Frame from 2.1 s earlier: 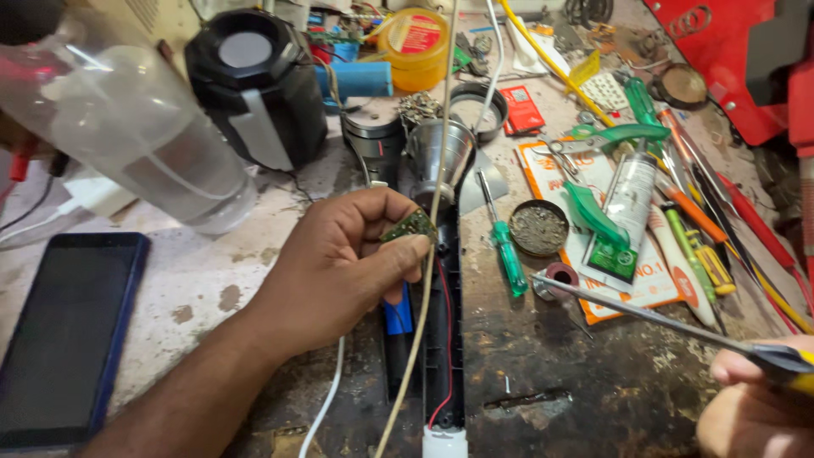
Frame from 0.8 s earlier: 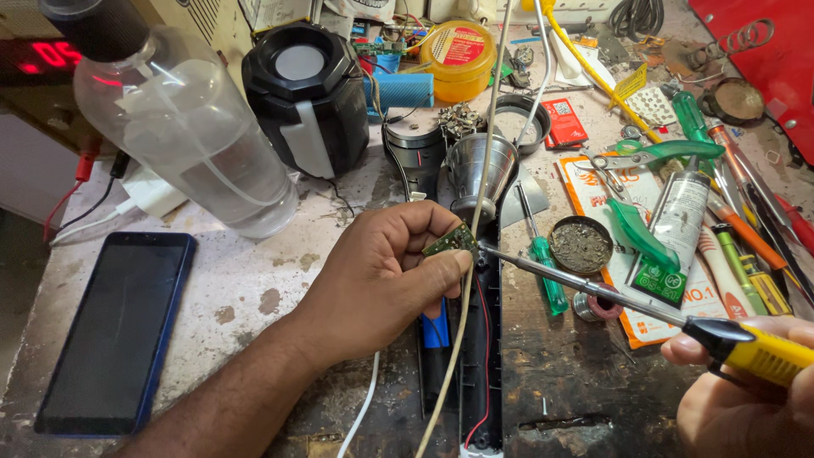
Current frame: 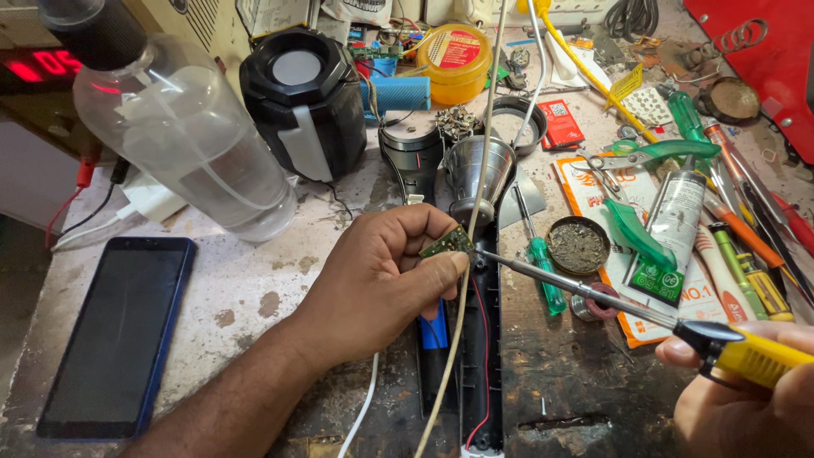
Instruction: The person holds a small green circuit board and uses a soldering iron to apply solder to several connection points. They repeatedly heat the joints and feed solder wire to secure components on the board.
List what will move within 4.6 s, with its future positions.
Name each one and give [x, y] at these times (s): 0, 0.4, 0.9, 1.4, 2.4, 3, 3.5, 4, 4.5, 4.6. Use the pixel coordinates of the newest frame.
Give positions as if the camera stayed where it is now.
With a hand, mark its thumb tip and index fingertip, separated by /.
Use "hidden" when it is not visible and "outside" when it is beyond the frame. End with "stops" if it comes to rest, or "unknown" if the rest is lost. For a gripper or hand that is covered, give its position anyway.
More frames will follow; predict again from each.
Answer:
small green circuit board: [449, 244] [450, 245] [452, 244] [452, 245] [451, 238] [485, 229] [471, 222] stops
yellow soldering iron: [693, 333] [686, 346] [689, 341] [688, 341] [680, 327] [806, 351] [740, 344] [700, 338] [692, 350] [688, 350]
left hand: [464, 261]/[466, 257] [464, 261]/[467, 259] [465, 261]/[467, 256] [466, 261]/[468, 258] [467, 252]/[470, 247] [497, 245]/[499, 242] [488, 237]/[492, 235] stops
right hand: outside/[731, 369] [813, 382]/[734, 372] [790, 346]/[747, 368] [786, 347]/[750, 365] [794, 365]/[764, 368] outside [797, 385]/outside [759, 367]/[795, 364] [744, 378]/[788, 376] [742, 387]/[790, 380]

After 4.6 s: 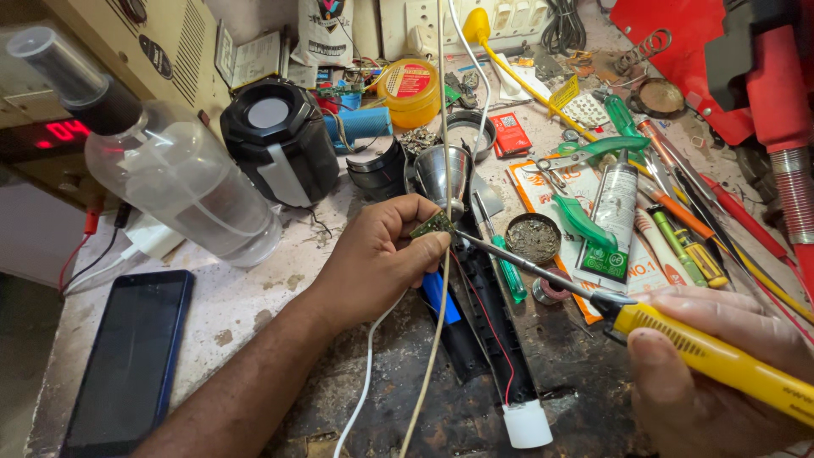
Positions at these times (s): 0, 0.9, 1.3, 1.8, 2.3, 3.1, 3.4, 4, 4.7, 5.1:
small green circuit board: [432, 226] [427, 223] [430, 223] [434, 234] [449, 243] [442, 248] [431, 244] [436, 251] [446, 241] [432, 232]
yellow soldering iron: [610, 308] [656, 314] [660, 320] [681, 314] [703, 286] [602, 232] [609, 229] [698, 247] [691, 242] [633, 242]
solder wire spool: [551, 289] [551, 289] [551, 289] [551, 289] [551, 289] [551, 289] [551, 289] [551, 289] [551, 289] [565, 304]
left hand: [447, 238]/[448, 239] [422, 225]/[427, 228] [420, 221]/[430, 222] [432, 238]/[453, 218] [443, 251]/[469, 218] [467, 281]/[441, 224] [444, 278]/[434, 229] [456, 281]/[425, 242] [457, 270]/[441, 229] [434, 223]/[391, 201]
right hand: [651, 331]/[688, 320] [710, 352]/[724, 339] [721, 360]/[726, 344] [735, 363]/[726, 344] [731, 311]/[741, 296] [549, 322]/[586, 257] [550, 325]/[597, 254] [702, 299]/[717, 265] [641, 298]/[689, 253] [563, 330]/[624, 268]

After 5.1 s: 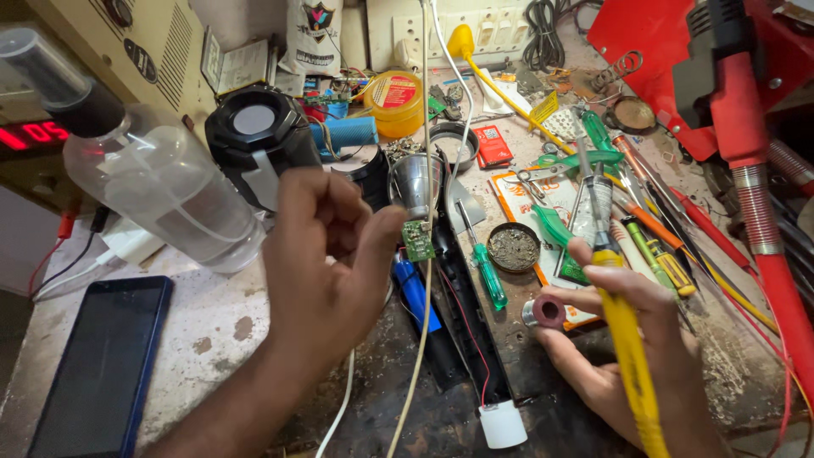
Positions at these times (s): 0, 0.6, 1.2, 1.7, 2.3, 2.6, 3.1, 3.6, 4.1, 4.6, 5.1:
yellow soldering iron: [605, 252] [565, 174] [571, 220] [596, 228] [582, 239] [592, 235] [609, 222] [547, 208] [651, 259] [633, 294] [590, 286]
solder wire spool: [544, 312] [457, 320] hidden hidden hidden hidden hidden hidden hidden hidden hidden
round flux tin: [514, 248] [514, 248] [518, 337] [524, 338] [507, 358] [514, 348] [518, 312] [518, 307] stops
left hand: [419, 233]/[378, 212] [488, 336]/[500, 305] [493, 334]/[484, 321] [485, 327]/[477, 328] [485, 332]/[474, 328] [485, 333]/[477, 328] [483, 309]/[466, 311] [399, 229]/[387, 234] [415, 254]/[398, 240] [412, 254]/[401, 240] [412, 257]/[405, 235]
right hand: [542, 336]/[597, 277] [529, 290]/[556, 200] [541, 373]/[577, 261] [546, 380]/[603, 244] [529, 396]/[587, 263] [533, 388]/[595, 256] [532, 351]/[591, 254] [501, 297]/[533, 231] [681, 295]/[691, 260] [687, 326]/[668, 304] [627, 292]/[640, 270]

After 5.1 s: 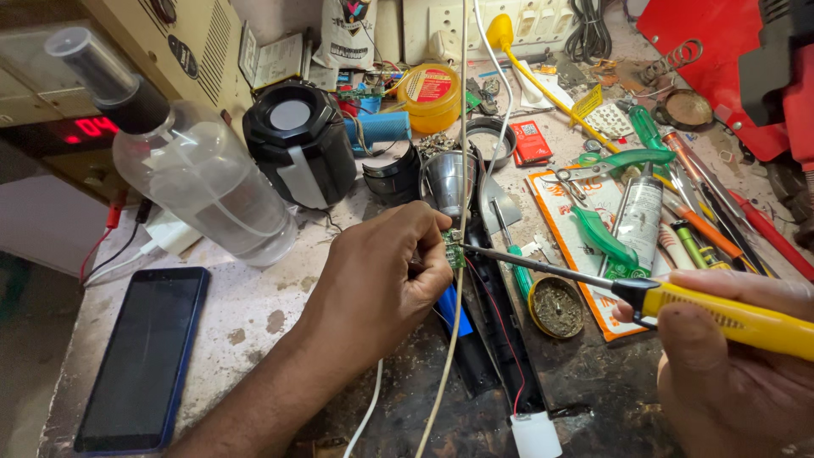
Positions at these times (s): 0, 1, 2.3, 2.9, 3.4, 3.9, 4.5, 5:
left hand: [443, 257]/[437, 233] [443, 256]/[437, 240] [447, 260]/[427, 257] [446, 261]/[434, 257] [446, 260]/[433, 254] [443, 260]/[431, 254] [459, 295]/[441, 224] [454, 290]/[444, 235]
right hand: [679, 303]/[694, 280] [674, 297]/[695, 281] [680, 292]/[686, 290] [675, 281]/[683, 281] [683, 281]/[689, 280] [680, 283]/[686, 283] [669, 285]/[677, 282] [694, 289]/[688, 290]

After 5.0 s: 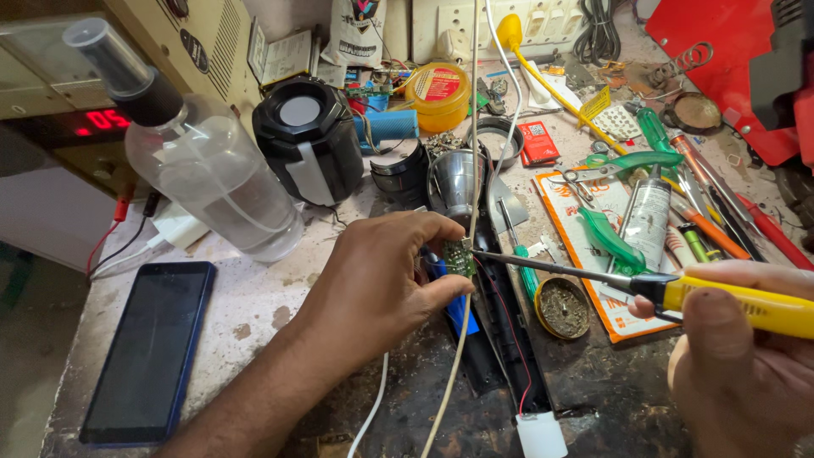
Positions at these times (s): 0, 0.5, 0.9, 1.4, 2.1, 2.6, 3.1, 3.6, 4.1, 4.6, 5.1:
small green circuit board: [459, 258] [460, 261] [462, 259] [461, 259] [460, 251] [452, 245] [452, 245] [470, 236] [451, 238] [462, 251] [470, 241]
yellow soldering iron: [655, 289] [643, 291] [646, 291] [647, 291] [718, 289] outside outside [729, 70] stops
small metal blade piece: [543, 248] [543, 248] [543, 248] [543, 248] [543, 248] [543, 248] [543, 248] [543, 248] [536, 227] [529, 202] [490, 236]
left hand: [466, 287]/[457, 232] [469, 292]/[455, 236] [473, 292]/[457, 236] [471, 290]/[457, 234] [474, 285]/[456, 228] [409, 201]/[415, 179] [408, 243]/[388, 170] [449, 273]/[442, 193] [470, 275]/[454, 218] [481, 283]/[465, 228] [478, 268]/[479, 217]
right hand: [710, 291]/[702, 292] [690, 294]/[692, 286] [697, 294]/[699, 292] [691, 293]/[698, 293] [767, 289]/[733, 289] outside [806, 34]/outside [618, 199]/[634, 157] [536, 260]/[539, 247] [551, 225]/[545, 191] [509, 249]/[508, 227]

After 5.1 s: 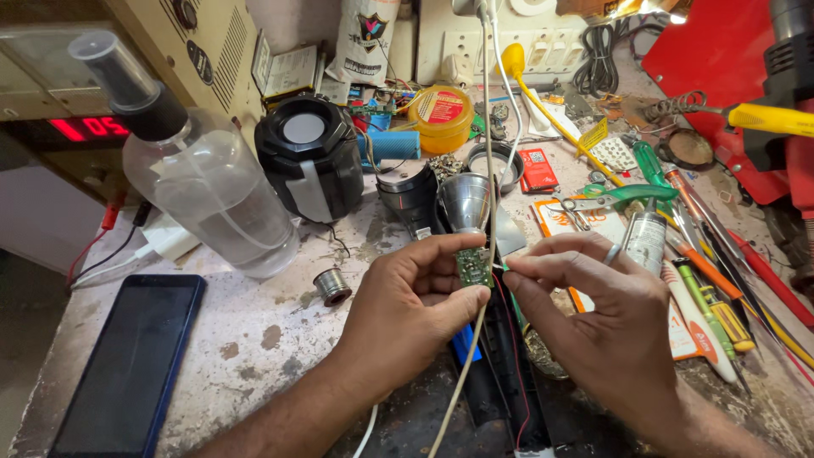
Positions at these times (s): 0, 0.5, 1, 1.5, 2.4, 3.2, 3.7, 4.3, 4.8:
small green circuit board: [474, 267] [488, 274] [494, 282] stops
left hand: [484, 297]/[486, 245] [497, 307]/[490, 243] [487, 295]/[492, 256] [495, 312]/[491, 272] [492, 310]/[489, 277] [491, 308]/[469, 262] [492, 307]/[484, 270] stops
right hand: [516, 280]/[516, 257] [514, 279]/[515, 257] [518, 279]/[516, 262] [522, 286]/[521, 266] [513, 295]/[507, 274] [516, 292]/[514, 271] [514, 292]/[510, 272] [515, 292]/[509, 276] [517, 290]/[517, 271]

